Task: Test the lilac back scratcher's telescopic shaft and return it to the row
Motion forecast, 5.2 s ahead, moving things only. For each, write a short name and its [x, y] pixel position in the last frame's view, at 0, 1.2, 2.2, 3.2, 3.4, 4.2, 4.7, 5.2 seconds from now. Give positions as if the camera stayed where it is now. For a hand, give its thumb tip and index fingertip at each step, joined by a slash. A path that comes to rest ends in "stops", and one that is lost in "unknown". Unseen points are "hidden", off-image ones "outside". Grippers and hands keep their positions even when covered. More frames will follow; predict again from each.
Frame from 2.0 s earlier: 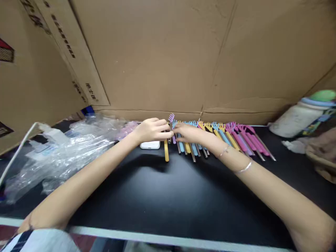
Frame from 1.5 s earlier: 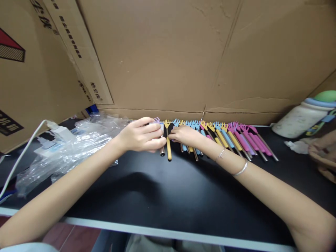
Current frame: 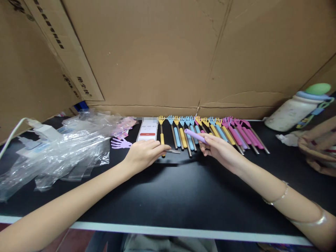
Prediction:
lilac back scratcher with telescopic metal shaft: [146, 147] [153, 148] [154, 148] [160, 150] [161, 151] [161, 151] [161, 150] [164, 145]
lilac handle grip sleeve: [198, 137] [193, 149] [193, 149] [199, 151] [200, 153] [199, 152] [198, 155] [205, 148]
left hand: [165, 151]/[167, 148] [162, 149]/[162, 146] [163, 150]/[163, 147] [162, 152]/[167, 150] [162, 152]/[166, 149] [162, 152]/[167, 150] [164, 152]/[166, 148] [158, 144]/[154, 142]
right hand: [203, 137]/[196, 136] [194, 153]/[193, 151] [195, 152]/[194, 150] [200, 154]/[197, 150] [201, 157]/[197, 152] [200, 154]/[197, 153] [198, 157]/[196, 158] [204, 152]/[204, 148]

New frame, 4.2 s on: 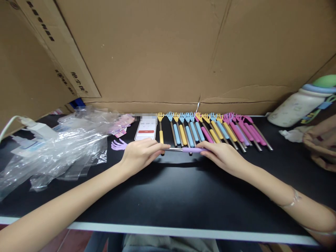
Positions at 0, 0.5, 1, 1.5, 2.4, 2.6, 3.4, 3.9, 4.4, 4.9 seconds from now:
lilac back scratcher with telescopic metal shaft: [160, 148] [160, 148] [163, 142] [165, 146] [165, 146] [166, 147] [164, 142] [164, 144] [164, 144] [165, 146]
lilac handle grip sleeve: [200, 150] [198, 152] [205, 145] [204, 148] [203, 149] [204, 148] [200, 143] [199, 144] [198, 144] [196, 148]
left hand: [161, 150]/[166, 147] [163, 150]/[165, 145] [157, 141]/[153, 139] [159, 146]/[159, 143] [159, 147]/[160, 144] [161, 149]/[161, 145] [156, 143]/[156, 141] [157, 145]/[156, 142] [159, 145]/[157, 142] [160, 148]/[158, 145]
right hand: [201, 151]/[197, 150] [198, 154]/[196, 155] [204, 149]/[204, 145] [204, 149]/[202, 151] [201, 152]/[202, 151] [203, 149]/[202, 150] [205, 146]/[204, 146] [205, 145]/[203, 145] [205, 146]/[205, 147] [204, 145]/[207, 154]

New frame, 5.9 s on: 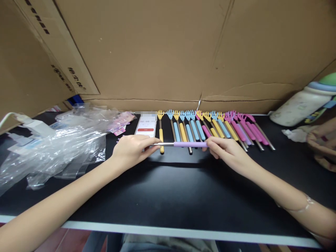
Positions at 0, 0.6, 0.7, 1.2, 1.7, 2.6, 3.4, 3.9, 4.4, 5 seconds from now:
left hand: [158, 145]/[158, 143] [157, 143]/[155, 141] [157, 144]/[155, 142] [159, 147]/[158, 144] [160, 147]/[159, 145] [161, 148]/[162, 144] [160, 146]/[156, 145] [156, 142]/[150, 142] [156, 145]/[151, 144] [160, 149]/[153, 148]
right hand: [206, 143]/[206, 152] [206, 144]/[204, 143] [206, 145]/[204, 143] [207, 148]/[207, 157] [204, 149]/[204, 155] [202, 153]/[198, 150] [207, 146]/[204, 150] [210, 148]/[209, 148] [207, 149]/[207, 153] [204, 152]/[202, 160]

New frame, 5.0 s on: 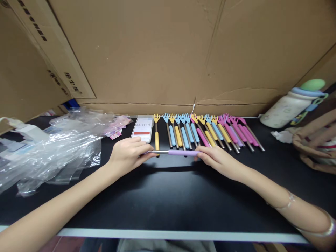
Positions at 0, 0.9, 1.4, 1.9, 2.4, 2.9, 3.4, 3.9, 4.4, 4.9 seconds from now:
lilac back scratcher with telescopic metal shaft: [158, 152] [158, 155] [158, 156] [162, 155] [168, 151] [177, 161] [180, 151] [185, 141] [193, 144] [191, 141]
lilac handle grip sleeve: [186, 153] [183, 155] [183, 157] [185, 158] [195, 150] hidden hidden hidden hidden [291, 143]
left hand: [155, 152]/[149, 151] [159, 155]/[152, 155] [160, 156]/[153, 155] [161, 156]/[159, 153] [158, 153]/[159, 151] [164, 158]/[162, 157] [156, 151]/[154, 150] [135, 142]/[132, 148] [99, 144]/[98, 151] [94, 137]/[98, 141]
right hand: [197, 154]/[196, 161] [195, 154]/[194, 165] [193, 156]/[192, 167] [190, 161]/[186, 157] [194, 152]/[191, 149] [188, 162]/[188, 160] [194, 153]/[193, 149] [226, 140]/[220, 136] [287, 147]/[279, 140] [277, 146]/[275, 140]

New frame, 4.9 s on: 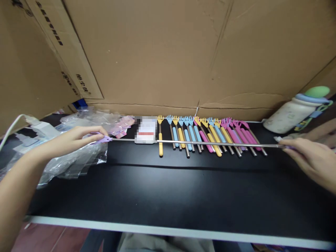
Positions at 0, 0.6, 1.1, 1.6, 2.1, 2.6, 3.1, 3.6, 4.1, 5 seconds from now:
lilac back scratcher with telescopic metal shaft: [194, 143] [196, 146] [186, 149] [186, 163] [193, 142] [190, 131] [186, 156] [187, 168] [186, 154] [194, 141]
lilac handle grip sleeve: [294, 148] [312, 153] [273, 158] [224, 165] [259, 149] [285, 137] [258, 152] [224, 170] hidden hidden
left hand: [103, 136]/[106, 140] [105, 141]/[103, 140] [120, 145]/[118, 146] [176, 162]/[170, 164] [108, 138]/[102, 141] [110, 126]/[110, 126] [163, 153]/[157, 157] [177, 166]/[170, 171] [148, 153]/[141, 156] [115, 136]/[117, 138]
right hand: [280, 151]/[278, 145] [291, 158]/[293, 151] [255, 155]/[249, 151] [188, 164]/[189, 161] [282, 148]/[280, 143] [268, 139]/[268, 135] [203, 160]/[199, 154] [190, 169]/[192, 168] [221, 158]/[220, 156] [270, 150]/[266, 147]

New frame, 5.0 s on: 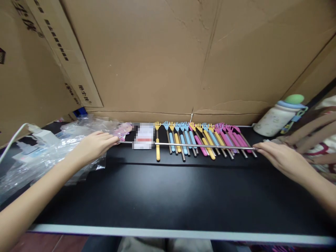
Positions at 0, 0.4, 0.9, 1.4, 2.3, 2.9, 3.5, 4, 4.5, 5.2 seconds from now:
lilac back scratcher with telescopic metal shaft: [188, 145] [186, 160] [180, 172] [184, 150] [180, 152] [184, 158] [183, 147] [174, 147] [175, 160] [175, 151]
lilac handle grip sleeve: hidden [228, 160] [218, 173] hidden hidden hidden [268, 154] [232, 153] [195, 165] [185, 164]
left hand: [114, 142]/[115, 144] [164, 159]/[158, 163] [170, 173]/[162, 177] [102, 147]/[94, 149] [137, 149]/[133, 150] [160, 153]/[154, 157] [103, 141]/[106, 139] [126, 142]/[126, 140] [168, 156]/[163, 156] [163, 152]/[164, 134]
right hand: [257, 151]/[254, 149] [196, 161]/[198, 162] [183, 174]/[187, 175] [260, 154]/[257, 153] [220, 155]/[217, 154] [200, 161]/[201, 160] [261, 157]/[257, 152] [235, 157]/[229, 153] [194, 167]/[193, 163] [184, 166]/[183, 164]

